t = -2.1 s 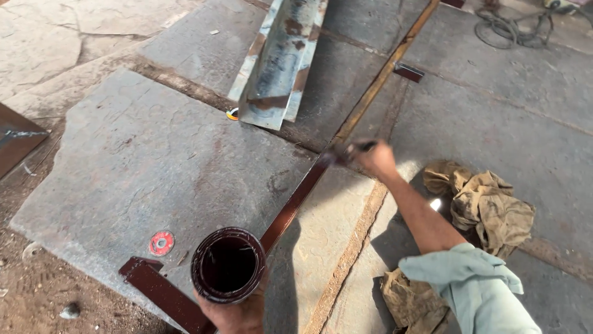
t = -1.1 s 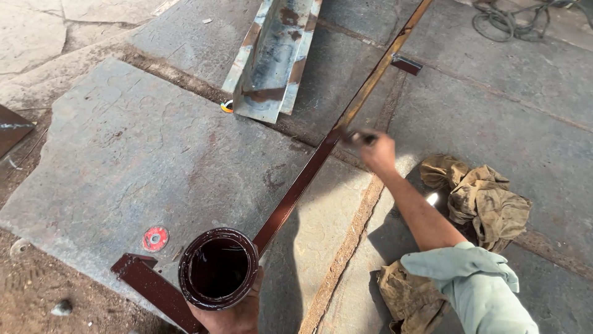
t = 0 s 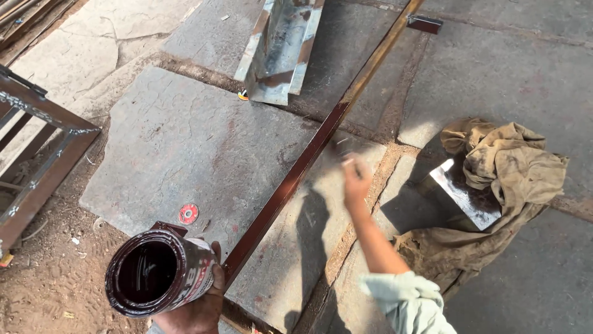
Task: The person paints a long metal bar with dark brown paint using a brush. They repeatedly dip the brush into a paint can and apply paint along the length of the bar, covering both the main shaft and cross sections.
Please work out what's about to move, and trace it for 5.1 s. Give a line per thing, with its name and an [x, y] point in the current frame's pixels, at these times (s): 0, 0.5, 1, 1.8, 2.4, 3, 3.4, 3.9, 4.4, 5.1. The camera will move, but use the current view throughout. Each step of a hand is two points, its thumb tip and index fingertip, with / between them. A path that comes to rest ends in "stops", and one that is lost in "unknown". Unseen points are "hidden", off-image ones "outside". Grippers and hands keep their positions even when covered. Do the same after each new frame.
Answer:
open can of dark brown paint: [159, 273] [154, 266] [134, 281] [135, 274] [140, 269] [248, 189] [309, 150] [319, 55] [286, 35] [339, 57]
black-handled paintbrush: [346, 156] [262, 280] [281, 229] [279, 244] [312, 208] [298, 211] [388, 100] outside [487, 17] [361, 3]
left hand: [141, 268]/[173, 240] [126, 273]/[159, 241] [100, 303]/[145, 252] [103, 302]/[149, 249] [113, 290]/[157, 241] [218, 196]/[243, 172] [274, 160]/[300, 137] [278, 67]/[302, 43] [252, 38]/[276, 26] [307, 55]/[332, 45]
right hand: [344, 151]/[345, 142] [270, 287]/[262, 280] [312, 225]/[285, 216] [291, 244]/[272, 236] [307, 202]/[305, 189] [286, 213]/[277, 200] [403, 104]/[401, 97] outside [516, 8]/[513, 7] [382, 10]/[383, 13]

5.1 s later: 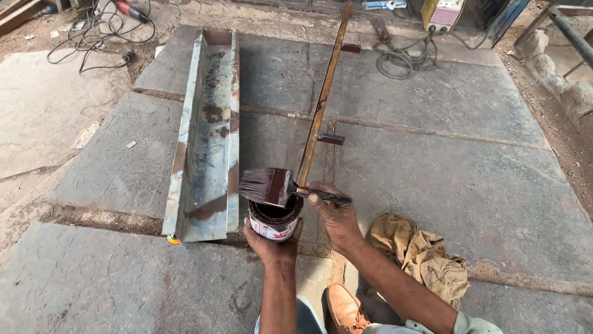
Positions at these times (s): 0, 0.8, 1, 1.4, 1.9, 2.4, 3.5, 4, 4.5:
open can of dark brown paint: [275, 215] [270, 220] [286, 219] [346, 223] [383, 227] [383, 223] [319, 199] [282, 191] [256, 201]
black-handled paintbrush: [289, 187] [285, 201] [301, 200] [363, 209] [403, 217] [403, 214] [330, 186] [288, 177] [258, 176]
crumpled khaki cloth: [422, 260] [422, 260] [422, 260] [412, 268] [496, 301] [507, 200] [507, 200] [507, 200] hidden
small square-topped metal stool: [405, 296] [405, 296] [405, 296] [405, 296] [405, 296] [405, 296] [444, 305] hidden hidden
left hand: [245, 222]/[265, 201] [244, 226]/[262, 206] [261, 222]/[279, 205] [324, 217]/[343, 207] [365, 214]/[383, 210] [366, 211]/[385, 205] [298, 197]/[314, 183] [265, 189]/[276, 173] [236, 218]/[240, 195]
right hand: [311, 199]/[309, 189] [316, 236]/[340, 166] [339, 232]/[372, 174] [416, 282]/[439, 250] [542, 286]/[582, 278] [581, 173]/outside [446, 296]/[451, 287] unknown

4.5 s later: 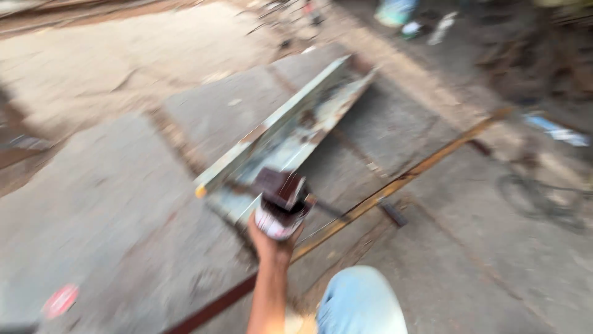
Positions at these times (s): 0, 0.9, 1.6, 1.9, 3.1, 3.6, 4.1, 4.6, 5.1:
open can of dark brown paint: [281, 213] [273, 247] [231, 230] [206, 245] [250, 261] [260, 254] [287, 243] [295, 233] [270, 247]
black-handled paintbrush: [299, 194] [295, 213] [248, 198] [240, 190] [257, 244] [282, 225] [324, 223] [369, 221] [403, 195]
left hand: [253, 213]/[272, 197] [223, 246]/[259, 210] [190, 230]/[212, 207] [169, 263]/[191, 236] [204, 262]/[235, 235] [215, 258]/[243, 233] [245, 245]/[274, 225] [256, 236]/[282, 216] [242, 247]/[261, 223]
right hand: [408, 305]/[409, 313] [305, 219]/[293, 193] [266, 192]/[259, 191] [256, 197]/[250, 186] [260, 254]/[260, 239] [286, 228]/[287, 213] [331, 231]/[326, 216] [381, 227]/[370, 214] [405, 190]/[406, 186]

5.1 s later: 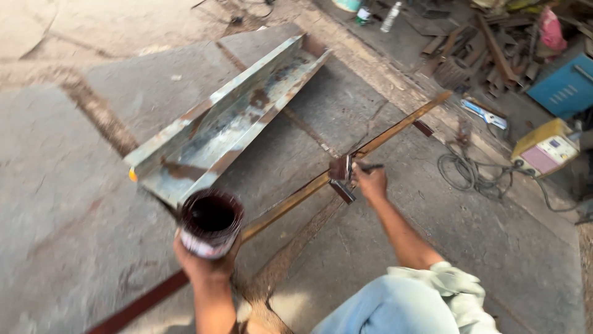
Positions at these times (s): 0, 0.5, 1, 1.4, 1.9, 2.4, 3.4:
open can of dark brown paint: [210, 224] [193, 232] [191, 230] [185, 234] [161, 242] [140, 253] [107, 271]
black-handled paintbrush: [350, 168] [339, 176] [291, 211] [321, 190] [290, 210] [223, 244] [187, 286]
left hand: [176, 225]/[199, 199] [167, 239]/[188, 216] [163, 236]/[186, 213] [157, 240]/[182, 216] [132, 254]/[158, 225] [99, 276]/[127, 235] [68, 302]/[99, 255]
right hand: [352, 163]/[353, 159] [337, 173]/[338, 166] [294, 215]/[292, 205] [321, 187]/[321, 183] [290, 222]/[286, 212] [229, 244]/[224, 234] [198, 289]/[189, 287]

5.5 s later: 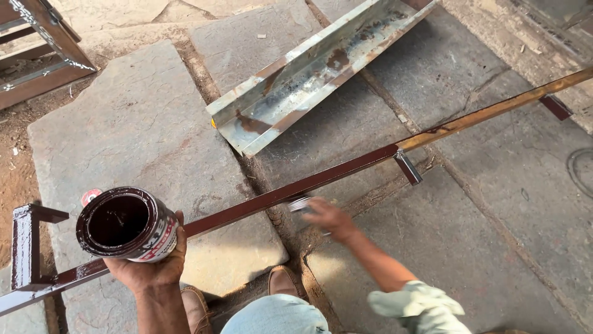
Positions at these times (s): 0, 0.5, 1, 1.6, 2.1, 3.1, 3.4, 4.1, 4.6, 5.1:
open can of dark brown paint: [127, 225] [135, 221] [121, 229] [132, 219] [126, 227] [139, 218] [142, 219] [214, 173] [293, 159] [306, 159]
black-handled paintbrush: [301, 204] [296, 202] [278, 215] [263, 212] [269, 214] [225, 233] [323, 193] [330, 185] [587, 47] [478, 94]
left hand: [99, 238]/[137, 204] [105, 234]/[147, 200] [91, 248]/[137, 208] [103, 232]/[144, 198] [95, 240]/[139, 204] [111, 228]/[150, 197] [115, 230]/[153, 199] [189, 184]/[215, 159] [245, 147]/[279, 117] [261, 165]/[295, 139]
right hand: [312, 218]/[303, 212] [301, 222]/[290, 217] [288, 232]/[282, 227] [260, 241]/[254, 233] [279, 235]/[275, 230] [238, 243]/[232, 236] [322, 201]/[319, 200] [330, 185]/[328, 182] outside [499, 88]/[493, 89]

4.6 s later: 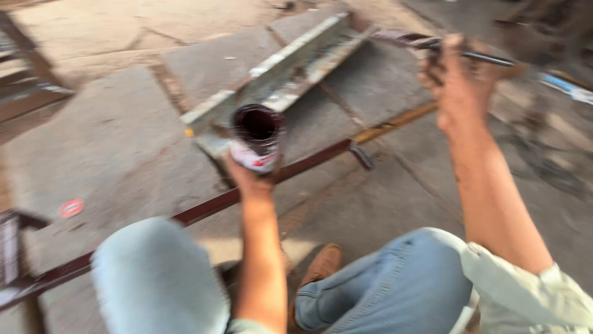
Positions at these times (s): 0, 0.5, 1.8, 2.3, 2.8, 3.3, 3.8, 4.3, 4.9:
open can of dark brown paint: [257, 137] [269, 142] [309, 165] [317, 171] [317, 173] [320, 173] [323, 178] [328, 178] [328, 179]
black-handled paintbrush: [435, 45] [389, 85] [382, 113] [376, 130] [394, 108] [360, 139] [348, 153] [349, 160] [347, 159]
left hand: [218, 128]/[243, 106] [232, 146]/[259, 128] [287, 161]/[304, 156] [294, 167]/[312, 162] [294, 170]/[312, 166] [295, 168]/[314, 163] [297, 169]/[315, 170] stops
right hand: [448, 40]/[454, 42] [400, 79]/[398, 81] [400, 103]/[391, 110] [398, 122]/[384, 130] [405, 116]/[394, 127] [370, 136]/[367, 136] [350, 155]/[353, 149] [353, 159]/[354, 156] [353, 156]/[356, 155]

